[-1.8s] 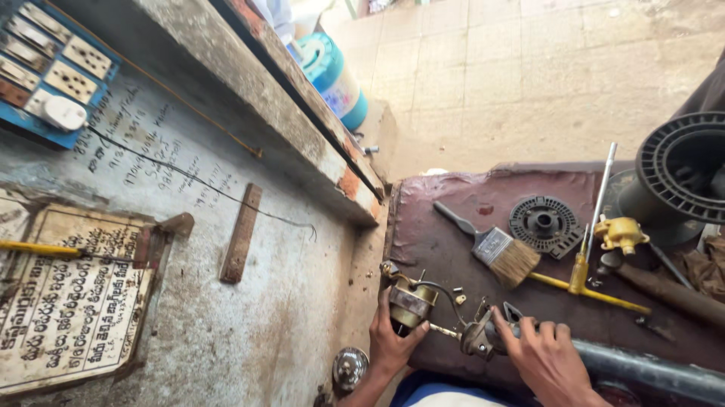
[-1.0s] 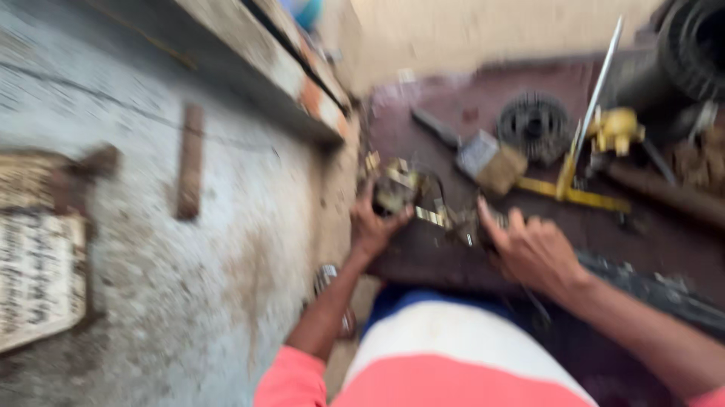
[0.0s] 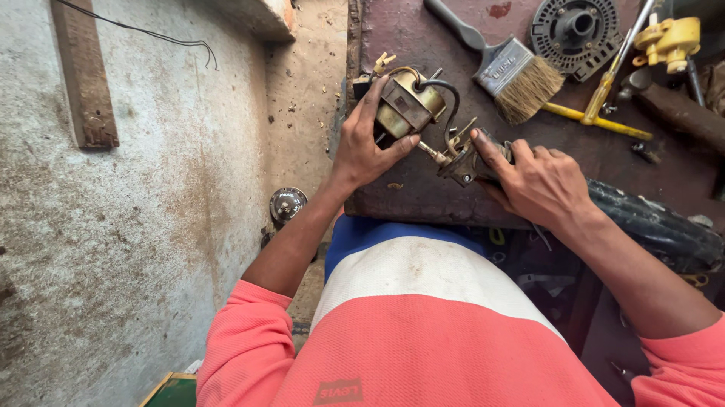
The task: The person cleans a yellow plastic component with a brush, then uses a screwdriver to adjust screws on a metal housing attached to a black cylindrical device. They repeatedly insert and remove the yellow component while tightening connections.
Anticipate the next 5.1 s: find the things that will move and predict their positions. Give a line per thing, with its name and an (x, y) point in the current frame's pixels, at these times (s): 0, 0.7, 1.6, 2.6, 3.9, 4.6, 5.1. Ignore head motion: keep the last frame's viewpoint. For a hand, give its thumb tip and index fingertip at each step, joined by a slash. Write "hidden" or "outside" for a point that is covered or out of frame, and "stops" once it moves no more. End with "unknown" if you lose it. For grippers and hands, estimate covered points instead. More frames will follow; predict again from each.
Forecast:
black cylindrical fan stand: (612, 213) (596, 197) (576, 187) (584, 179) (554, 170) stops
small yellow-handled screwdriver: hidden hidden hidden hidden (465, 176) (436, 174) (414, 165)
left hand: (419, 138)/(382, 73) (422, 137)/(383, 74) (423, 135)/(382, 74) (445, 146)/(378, 68) (427, 151)/(452, 133) (448, 132)/(461, 108) (450, 138)/(467, 113)
right hand: (483, 185)/(477, 133) (472, 173)/(468, 123) (480, 145)/(453, 115) (460, 171)/(460, 106) (474, 187)/(476, 172) (450, 194)/(450, 170) (435, 184)/(429, 157)

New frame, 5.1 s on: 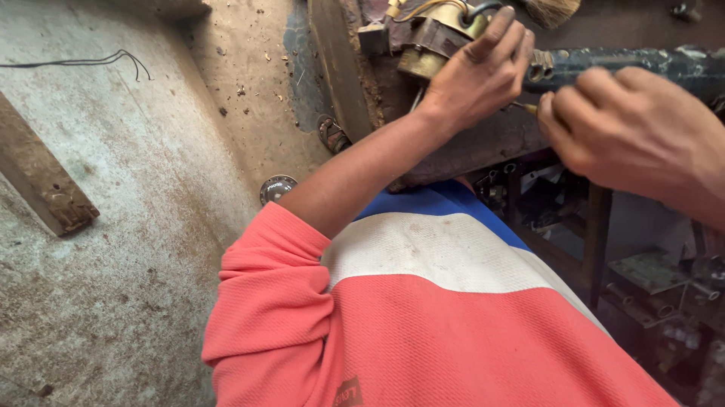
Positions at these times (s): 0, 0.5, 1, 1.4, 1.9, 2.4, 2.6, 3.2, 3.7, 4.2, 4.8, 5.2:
small yellow-handled screwdriver: (530, 109) (534, 106) (542, 108) (560, 106) (562, 109) (552, 104) (544, 103) (545, 103) (525, 96) (513, 102) outside outside
grey-handled paint brush: (546, 8) (546, 8) (546, 8) (546, 8) (546, 8) (546, 8) (546, 8) (546, 8) (546, 8) (546, 8) (546, 8) outside
left hand: (506, 63)/(525, 26) (515, 53)/(509, 36) (509, 58)/(509, 36) (506, 52)/(497, 49) (506, 48)/(503, 40) (505, 49)/(510, 28) (505, 50)/(508, 31) (505, 53)/(508, 33) (497, 52)/(504, 27) (474, 69)/(502, 21) (491, 63)/(527, 28) (485, 74)/(515, 39)
right hand: (569, 123)/(551, 94) (568, 122)/(541, 97) (580, 118)/(558, 96) (551, 110)/(567, 101) (546, 130)/(556, 95) (553, 124)/(548, 94) (572, 124)/(577, 104) (544, 99)/(560, 107) (536, 110)/(559, 103) (538, 118)/(546, 109) outside outside

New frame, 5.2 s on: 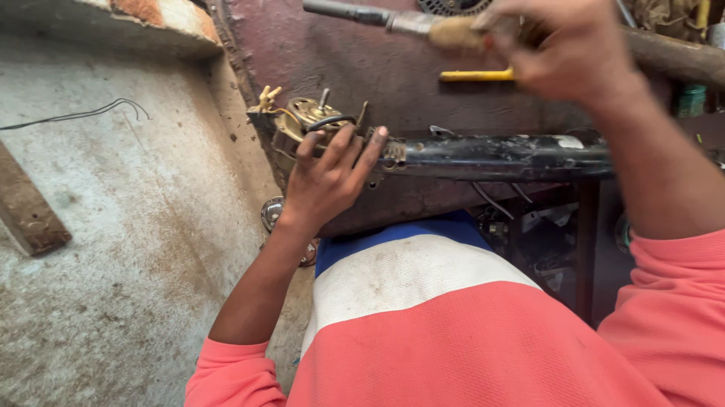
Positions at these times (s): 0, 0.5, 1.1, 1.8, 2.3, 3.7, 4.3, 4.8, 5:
brass-coloured fan motor: (310, 131) (315, 129) (306, 132) (304, 126) (330, 121) (335, 114) (334, 114) (329, 117) (325, 126)
small yellow-handled screwdriver: (482, 86) (516, 101) (654, 35) hidden hidden (404, 203) (401, 194) stops
grey-handled paint brush: (413, 24) (448, 51) (438, 75) stops
wooden-handled hammer: (674, 57) (674, 57) (674, 57) (585, 60) (610, 56) stops
left hand: (363, 158)/(380, 132) (365, 155)/(383, 135) (367, 155)/(382, 131) (360, 155)/(379, 127) (365, 153)/(381, 135) (366, 153)/(377, 133) (366, 153)/(376, 137) (349, 163)/(363, 131) (338, 179)/(330, 119)
right hand: (500, 38)/(504, 30) (504, 95)/(501, 74) (638, 49)/(659, 22) (591, 14)/outside (600, 79)/(606, 64) (397, 186)/(390, 177) (398, 171)/(389, 184) (406, 176)/(386, 179) (402, 168)/(394, 178)

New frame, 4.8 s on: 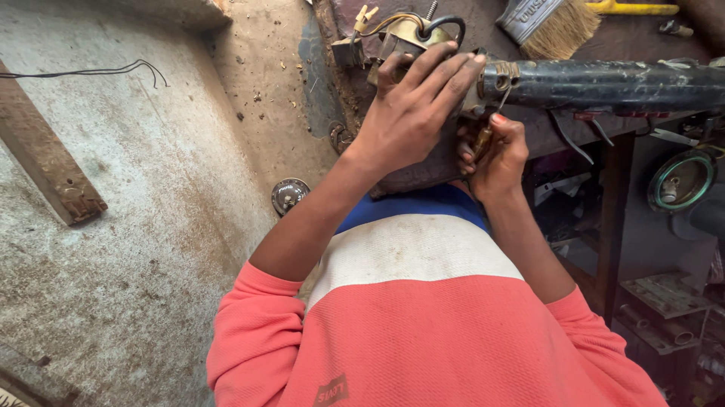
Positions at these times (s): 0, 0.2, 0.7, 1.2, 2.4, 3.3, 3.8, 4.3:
brass-coloured fan motor: (408, 54) (415, 59) (410, 58) (423, 54) (440, 29) (432, 27) (424, 34) (427, 41)
black cylindrical fan stand: (606, 86) (606, 86) (606, 86) (632, 73) (597, 119) stops
small yellow-handled screwdriver: (485, 133) (487, 135) (537, 150) hidden outside outside outside outside
yellow plastic gearbox: outside outside outside outside outside (472, 0) (448, 27) (445, 38)
left hand: (437, 103)/(475, 57) (435, 117)/(458, 35) (302, 75)/(292, 50) (397, 92)/(376, 73) (455, 43)/(441, 50) (458, 40)/(444, 40) (455, 68)/(442, 51) (456, 73)/(442, 68)
right hand: (498, 115)/(470, 121) (493, 107)/(477, 121) (506, 130)/(512, 133) (554, 108)/(558, 38) outside outside (475, 31)/(440, 1) (471, 44)/(440, 10)

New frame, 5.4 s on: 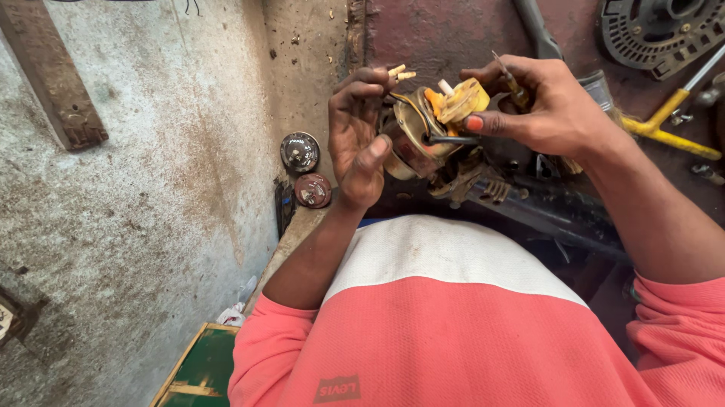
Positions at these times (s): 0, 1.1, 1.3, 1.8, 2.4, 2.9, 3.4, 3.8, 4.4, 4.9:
brass-coloured fan motor: (415, 136) (443, 139) (444, 137) (445, 134) (447, 131) (441, 130) (443, 128) stops
small yellow-handled screwdriver: (513, 86) (533, 111) (607, 100) (568, 140) outside (707, 129) (667, 156) (632, 111) (672, 171) (711, 134)
yellow plastic gearbox: (459, 102) (477, 107) (484, 111) (480, 102) (490, 97) (479, 97) (487, 97) (482, 88) (482, 88) (483, 94)
left hand: (386, 139)/(374, 93) (443, 127)/(436, 74) (451, 129)/(431, 77) (429, 87)/(426, 77) (450, 98)/(424, 78) (432, 84)/(413, 80) (454, 110)/(427, 80) (450, 108)/(426, 74) (441, 106)/(423, 68) (446, 92)/(430, 63)
right hand: (470, 125)/(469, 91) (512, 131)/(497, 87) (558, 120)/(546, 94) (524, 139)/(527, 122) outside (708, 128)/(723, 109) (619, 152)/(625, 137) (563, 117)/(573, 98) (644, 168)/(661, 154) (690, 143)/(703, 134)

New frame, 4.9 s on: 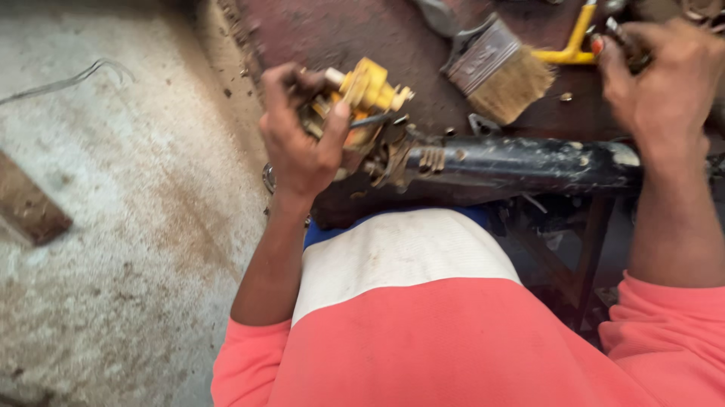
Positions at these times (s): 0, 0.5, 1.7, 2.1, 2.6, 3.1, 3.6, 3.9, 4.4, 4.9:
brass-coloured fan motor: (346, 127) (349, 133) (323, 137) (338, 137) (337, 141) (336, 144) (337, 147) (337, 138) (332, 125) (332, 125)
black cylindrical fan stand: (544, 164) (544, 164) (487, 237) (531, 190) stops
small yellow-handled screwdriver: (630, 47) (635, 54) (446, 241) (477, 194) (417, 141) (415, 144) (551, 114) (545, 129) (512, 164) (608, 104)
yellow plastic gearbox: (369, 88) (368, 72) (354, 95) (359, 90) (358, 99) (358, 100) (361, 102) (363, 89) (366, 71) (366, 71)
small cream plastic cap: (402, 125) (402, 125) (402, 125) (402, 125) (427, 131) (456, 138) (490, 146) (486, 157) (465, 189) (466, 183)
left hand: (336, 98)/(311, 76) (344, 74)/(329, 67) (320, 86)/(300, 65) (322, 91)/(304, 79) (323, 104)/(301, 86) (324, 104)/(304, 87) (325, 70)/(316, 64) (340, 73)/(317, 64) (469, 204)/(474, 175) (456, 192)/(471, 164)
right hand: (613, 62)/(622, 49) (617, 64)/(626, 46) (436, 245)/(466, 205) (473, 210)/(493, 158) (431, 146)/(412, 120) (423, 148)/(405, 126) (496, 152)/(486, 135) (498, 159)/(485, 141) (470, 187)/(472, 179) (561, 96)/(567, 78)

